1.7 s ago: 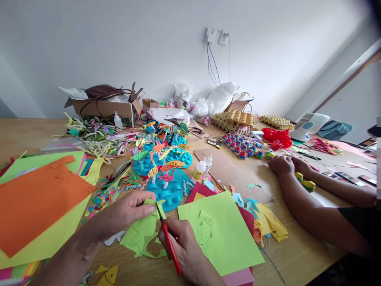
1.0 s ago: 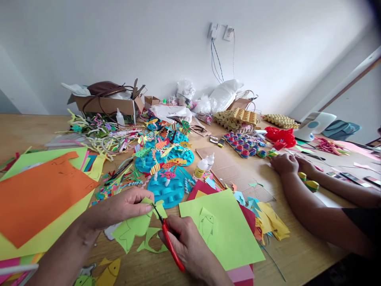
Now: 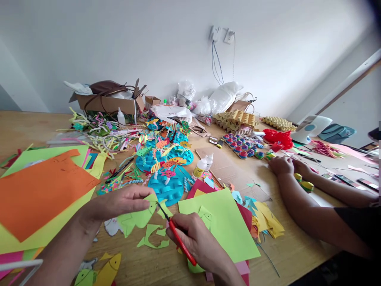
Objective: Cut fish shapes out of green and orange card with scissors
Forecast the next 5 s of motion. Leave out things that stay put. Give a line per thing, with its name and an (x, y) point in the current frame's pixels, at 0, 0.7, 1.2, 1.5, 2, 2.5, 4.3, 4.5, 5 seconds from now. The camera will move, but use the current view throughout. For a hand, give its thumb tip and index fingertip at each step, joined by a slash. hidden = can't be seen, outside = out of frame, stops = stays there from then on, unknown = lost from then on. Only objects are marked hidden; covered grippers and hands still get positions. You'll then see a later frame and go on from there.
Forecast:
red-handled scissors: (174, 230) (167, 215) (169, 215) (169, 214) (169, 215) (168, 217) stops
green card piece with fish outline: (138, 214) (140, 185) (144, 188) (145, 189) (145, 188) (144, 185) stops
left hand: (154, 206)/(150, 212) (156, 181)/(149, 200) (159, 186)/(148, 204) (160, 187)/(150, 206) (157, 188)/(150, 204) (158, 189)/(147, 205) (157, 188)/(144, 203) (159, 190)/(146, 204) (156, 190)/(143, 204)
right hand: (165, 228)/(180, 241) (160, 205)/(159, 226) (164, 206)/(155, 224) (163, 206)/(152, 219) (164, 206)/(168, 227) (161, 211)/(168, 230) (158, 213)/(166, 232) stops

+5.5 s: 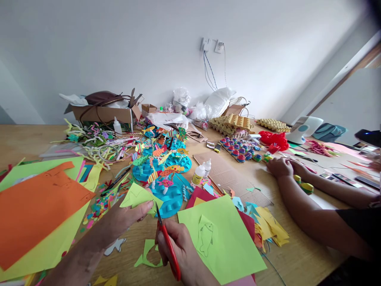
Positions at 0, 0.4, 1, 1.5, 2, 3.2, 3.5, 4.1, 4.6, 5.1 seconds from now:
left hand: (152, 201)/(147, 208) (155, 202)/(151, 211) (150, 202)/(145, 214) (157, 203)/(154, 212) (153, 204)/(155, 206) (156, 207)/(151, 218) (156, 204)/(154, 213) (157, 204)/(150, 215) stops

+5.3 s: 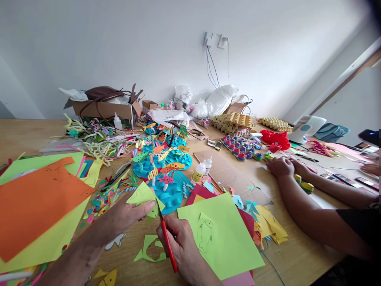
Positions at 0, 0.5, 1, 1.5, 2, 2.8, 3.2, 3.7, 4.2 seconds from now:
red-handled scissors: (165, 230) (166, 230) (166, 230) (165, 230) (164, 229) (183, 201) (175, 219) (168, 226) (169, 226)
green card piece with fish outline: (143, 195) (145, 195) (145, 196) (145, 199) (144, 198) (159, 210) (155, 199) stops
left hand: (157, 201)/(149, 213) (157, 202)/(150, 211) (159, 202)/(157, 209) (159, 204)/(165, 198) (156, 204)/(158, 192) (161, 215)/(164, 216) (162, 199)/(170, 191) (160, 195)/(165, 185) (161, 197)/(163, 201)
right hand: (157, 228)/(166, 241) (158, 227)/(164, 245) (159, 227)/(167, 241) (156, 227)/(166, 242) (154, 225)/(165, 242) (163, 208)/(172, 202) (166, 213)/(168, 224) (161, 216)/(164, 235) (161, 215)/(155, 229)

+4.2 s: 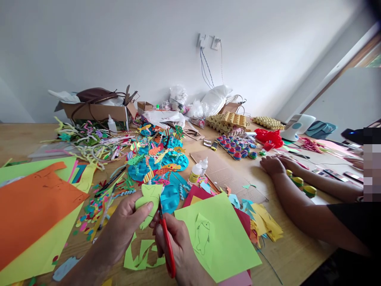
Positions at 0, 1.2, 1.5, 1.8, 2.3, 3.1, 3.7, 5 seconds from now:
red-handled scissors: (165, 230) (164, 232) (164, 232) (163, 232) (162, 234) (157, 239) stops
green card piece with fish outline: (149, 202) (148, 202) (149, 201) (147, 202) (145, 202) (139, 207) (139, 206) hidden
left hand: (156, 201)/(158, 205) (156, 202)/(155, 214) (156, 204)/(155, 215) (155, 206)/(156, 213) (153, 206)/(155, 214) (148, 213)/(150, 217) (145, 209)/(151, 207) unknown
right hand: (156, 220)/(150, 234) (155, 223)/(143, 234) (155, 222)/(144, 235) (153, 224)/(144, 237) (151, 232)/(156, 250) (150, 238)/(162, 252) (151, 235)/(162, 250) (151, 237)/(161, 248)

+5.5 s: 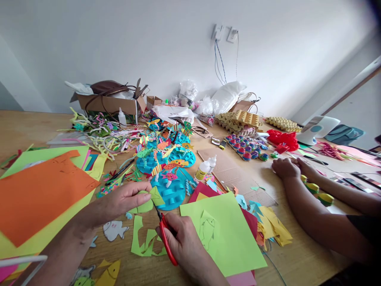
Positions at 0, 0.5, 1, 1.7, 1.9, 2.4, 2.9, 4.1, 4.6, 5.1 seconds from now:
red-handled scissors: (163, 230) (169, 222) (176, 227) (179, 232) stops
green card piece with fish outline: (147, 201) (153, 197) (161, 204) (167, 204) stops
left hand: (148, 196)/(149, 196) (161, 192)/(162, 195) (164, 195)/(164, 200) (169, 197)/(167, 201) (170, 199)/(168, 199) (167, 197)/(163, 205) (168, 198)/(174, 199) (170, 199)/(173, 200) (170, 199)/(171, 202) (169, 197)/(167, 204)
right hand: (159, 227)/(170, 238) (161, 219)/(168, 237) (170, 214)/(166, 233) (168, 217)/(163, 233) (168, 216)/(163, 233) (168, 219)/(162, 233) (170, 221)/(163, 235) (166, 217)/(166, 239) (168, 221)/(165, 238) (167, 219)/(168, 243)

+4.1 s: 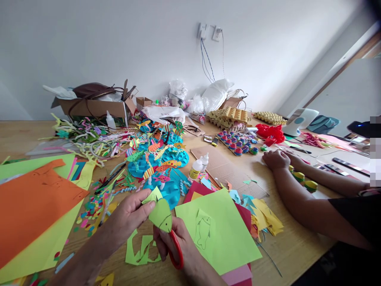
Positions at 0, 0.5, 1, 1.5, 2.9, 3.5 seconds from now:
left hand: (161, 204)/(164, 203) (161, 203)/(163, 206) (160, 201)/(159, 209) (159, 203)/(162, 206) (158, 199)/(151, 211) (157, 204)/(161, 206)
right hand: (157, 223)/(160, 245) (160, 226)/(158, 244) (158, 225)/(162, 250) (158, 227)/(159, 249) (160, 224)/(162, 251) (153, 225)/(162, 254)

